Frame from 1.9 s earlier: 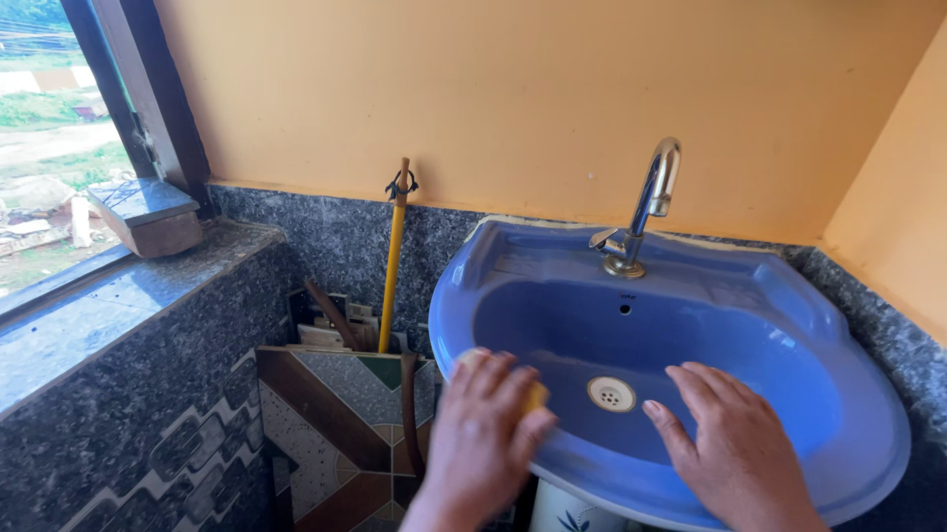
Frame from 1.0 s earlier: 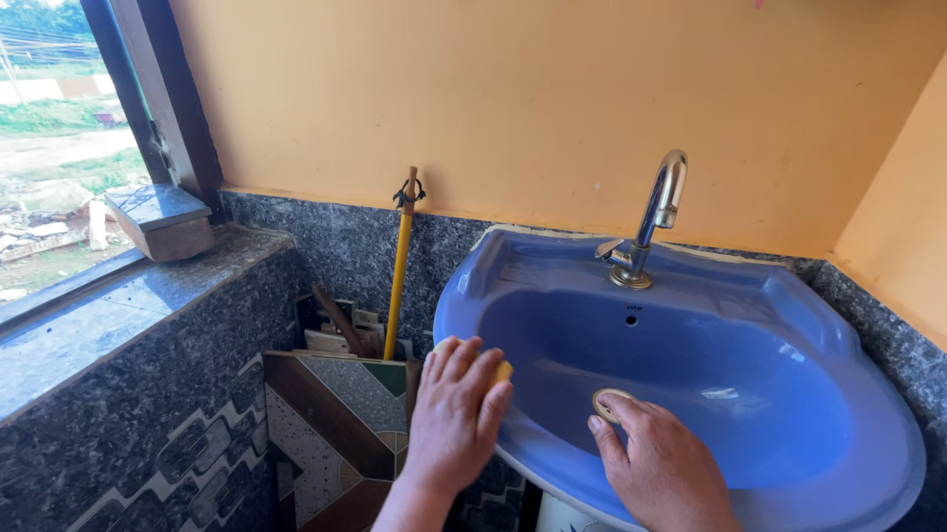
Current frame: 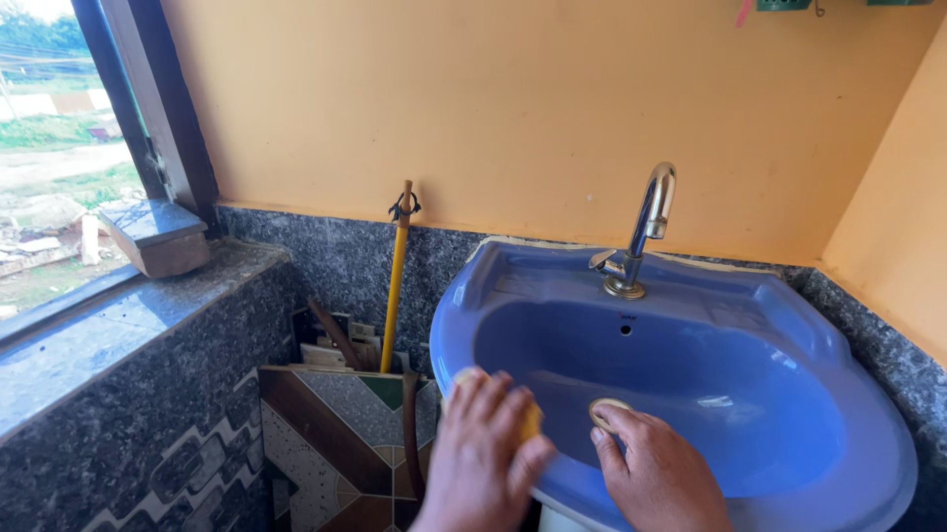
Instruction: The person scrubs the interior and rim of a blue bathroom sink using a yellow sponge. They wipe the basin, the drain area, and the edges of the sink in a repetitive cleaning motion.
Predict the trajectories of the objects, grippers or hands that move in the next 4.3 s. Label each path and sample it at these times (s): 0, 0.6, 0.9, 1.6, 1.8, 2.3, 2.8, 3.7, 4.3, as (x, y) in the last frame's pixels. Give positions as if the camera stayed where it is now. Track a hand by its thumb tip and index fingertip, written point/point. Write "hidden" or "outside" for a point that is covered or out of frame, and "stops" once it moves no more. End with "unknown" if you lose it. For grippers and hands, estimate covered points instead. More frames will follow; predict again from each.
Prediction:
yellow sponge: (502, 406) (548, 464) (501, 413) (495, 402) (504, 419) (525, 452) (541, 467) (547, 472) (515, 420)
left hand: (553, 444)/(522, 392) (582, 481)/(571, 430) (554, 448)/(525, 395) (539, 437)/(512, 388) (555, 456)/(524, 402) (574, 483)/(543, 426) (592, 500)/(551, 427) (598, 496)/(561, 428) (565, 457)/(532, 404)

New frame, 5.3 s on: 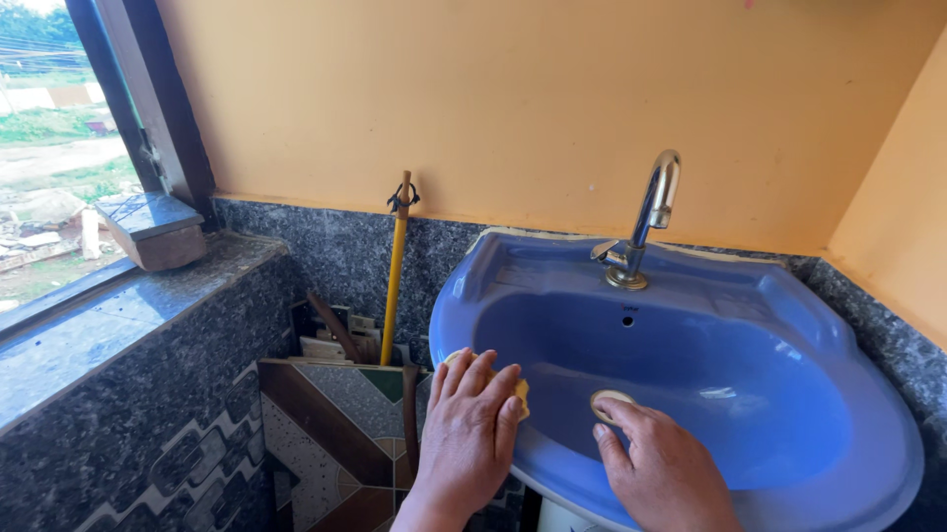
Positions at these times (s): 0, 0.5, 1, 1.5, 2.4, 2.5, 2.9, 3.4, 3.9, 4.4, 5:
yellow sponge: (488, 386) (487, 384) (502, 402) (524, 430) (522, 428) (538, 433) (543, 438) (540, 426) (518, 400) (493, 367) (496, 397)
left hand: (517, 404)/(513, 371) (517, 410)/(513, 370) (539, 424)/(527, 384) (556, 451)/(546, 402) (554, 449)/(539, 398) (574, 465)/(560, 412) (582, 456)/(564, 412) (575, 454)/(564, 407) (546, 432)/(540, 391) (518, 393)/(512, 358) (530, 422)/(519, 381)

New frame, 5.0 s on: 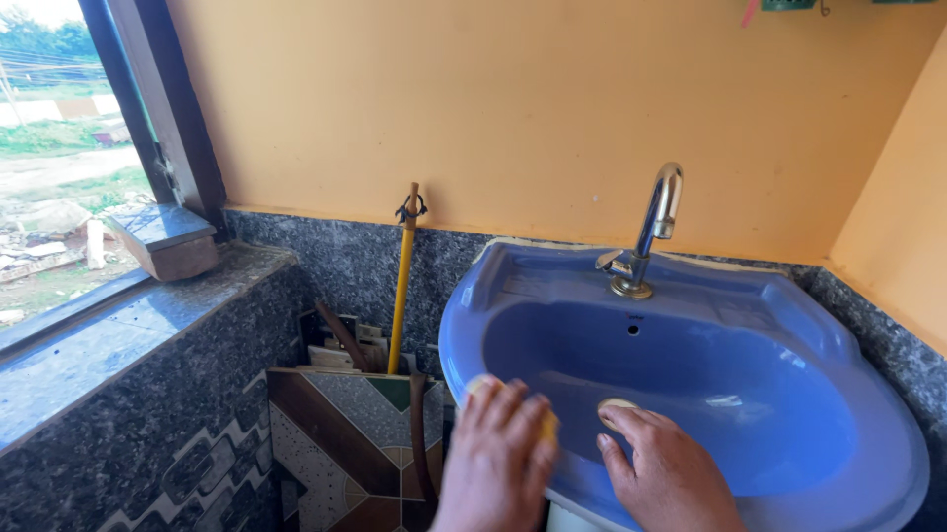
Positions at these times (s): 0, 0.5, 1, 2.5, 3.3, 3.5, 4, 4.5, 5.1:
yellow sponge: (513, 411) (488, 396) (485, 397) (467, 307) (482, 272) (501, 290) (502, 273) (514, 272) (520, 261)
left hand: (548, 436)/(536, 394) (514, 414)/(508, 377) (514, 413)/(500, 372) (469, 315)/(463, 289) (493, 268)/(470, 263) (517, 293)/(494, 278) (497, 288)/(502, 260) (515, 275)/(511, 248) (517, 273)/(499, 251)
right hand: (602, 437)/(603, 405) (537, 419)/(544, 394) (539, 419)/(547, 413) (467, 413)/(491, 368) (517, 289)/(520, 282) (512, 338)/(519, 315) (544, 357)/(546, 336) (544, 363)/(541, 340) (548, 326)/(556, 288)

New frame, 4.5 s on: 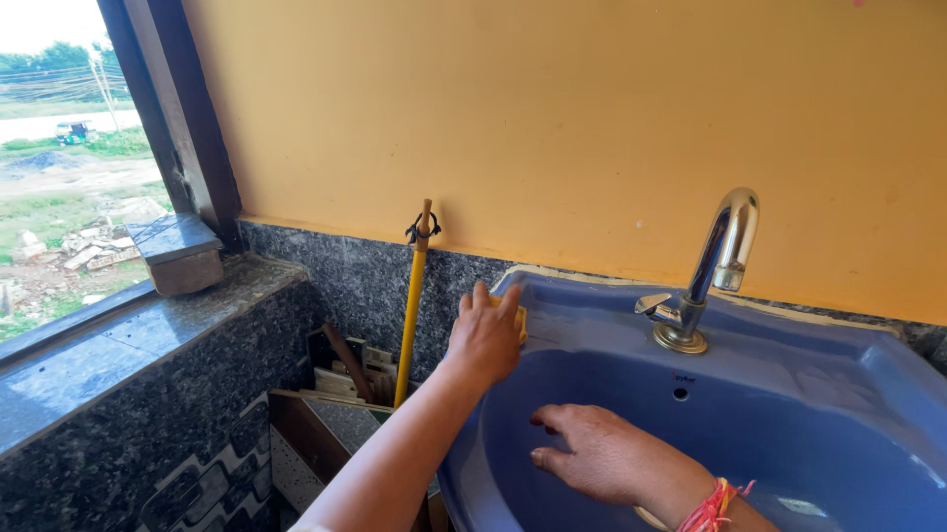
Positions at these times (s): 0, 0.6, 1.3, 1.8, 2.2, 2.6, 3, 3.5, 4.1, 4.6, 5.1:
yellow sponge: (515, 322) (526, 308) (520, 307) (515, 307) (513, 310) (499, 307) (473, 307) (467, 284) (473, 295) (474, 291) (477, 278)
left hand: (516, 326)/(514, 293) (521, 322)/(502, 293) (534, 288)/(509, 266) (513, 321)/(493, 296) (514, 319)/(490, 298) (484, 312)/(496, 293) (476, 307)/(482, 299) (467, 290)/(469, 276) (470, 305)/(473, 292) (471, 295)/(476, 284) (472, 272)/(489, 276)
right hand: (536, 457)/(538, 419) (546, 404)/(562, 352) (544, 425)/(555, 376) (534, 448)/(542, 391) (535, 454)/(539, 398) (534, 457)/(540, 400) (522, 433)/(529, 380) (528, 422)/(532, 364) (496, 344)/(514, 298) (477, 350)/(497, 284) (464, 351)/(494, 280)

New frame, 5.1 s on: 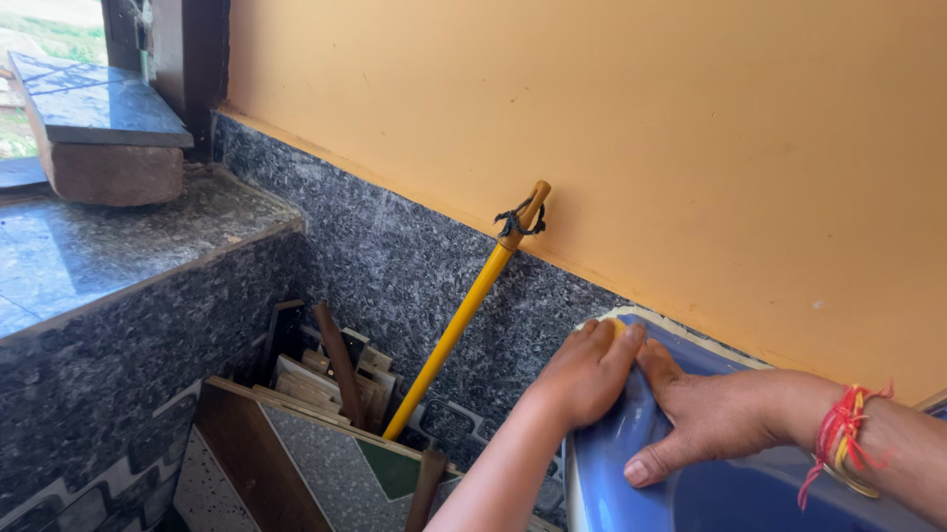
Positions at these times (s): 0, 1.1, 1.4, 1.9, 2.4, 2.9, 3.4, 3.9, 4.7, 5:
yellow sponge: (616, 330) (603, 381) (606, 334) (598, 353) (606, 381) (614, 414) (610, 391) (598, 383) (612, 505) outside
left hand: (631, 328)/(620, 326) (601, 376)/(598, 357) (614, 332)/(619, 330) (618, 368)/(604, 352) (625, 396)/(591, 364) (645, 443)/(594, 389) (629, 425)/(592, 377) (621, 404)/(587, 371) outside/(654, 503) outside
right hand: (628, 480)/(641, 340) (629, 486)/(634, 345) (617, 491)/(628, 346) (623, 487)/(636, 343) (625, 486)/(635, 337) (629, 481)/(635, 336) (629, 481)/(638, 336) (626, 484)/(637, 337) (626, 475)/(671, 348) outside/(752, 471)

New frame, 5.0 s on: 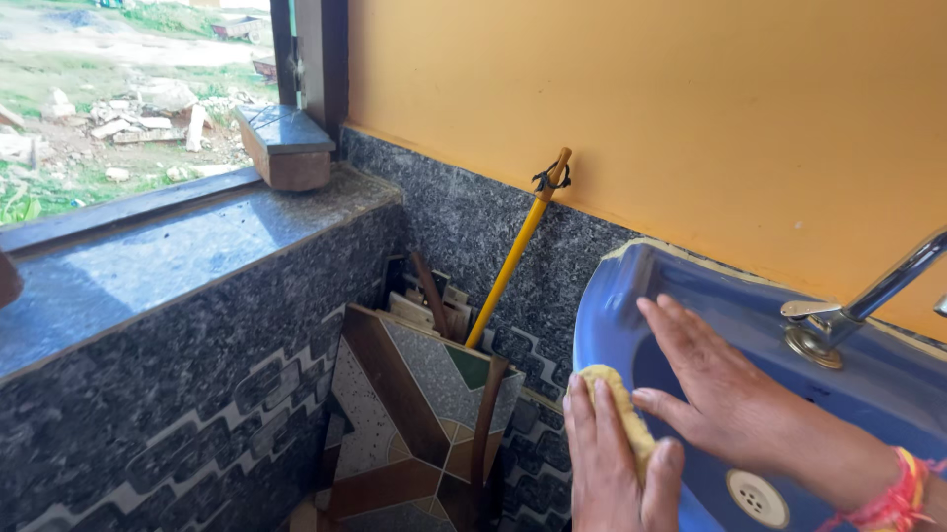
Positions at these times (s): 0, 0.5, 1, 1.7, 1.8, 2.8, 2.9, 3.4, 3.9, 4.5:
yellow sponge: (618, 417) (643, 491) (629, 516) outside outside outside outside outside outside outside
left hand: (667, 439)/(591, 385) (625, 500)/(616, 429) (564, 531)/(546, 460) outside outside outside outside outside outside outside
right hand: (644, 396)/(646, 299) (653, 501)/(630, 424) outside/(621, 514) outside outside outside outside outside outside outside

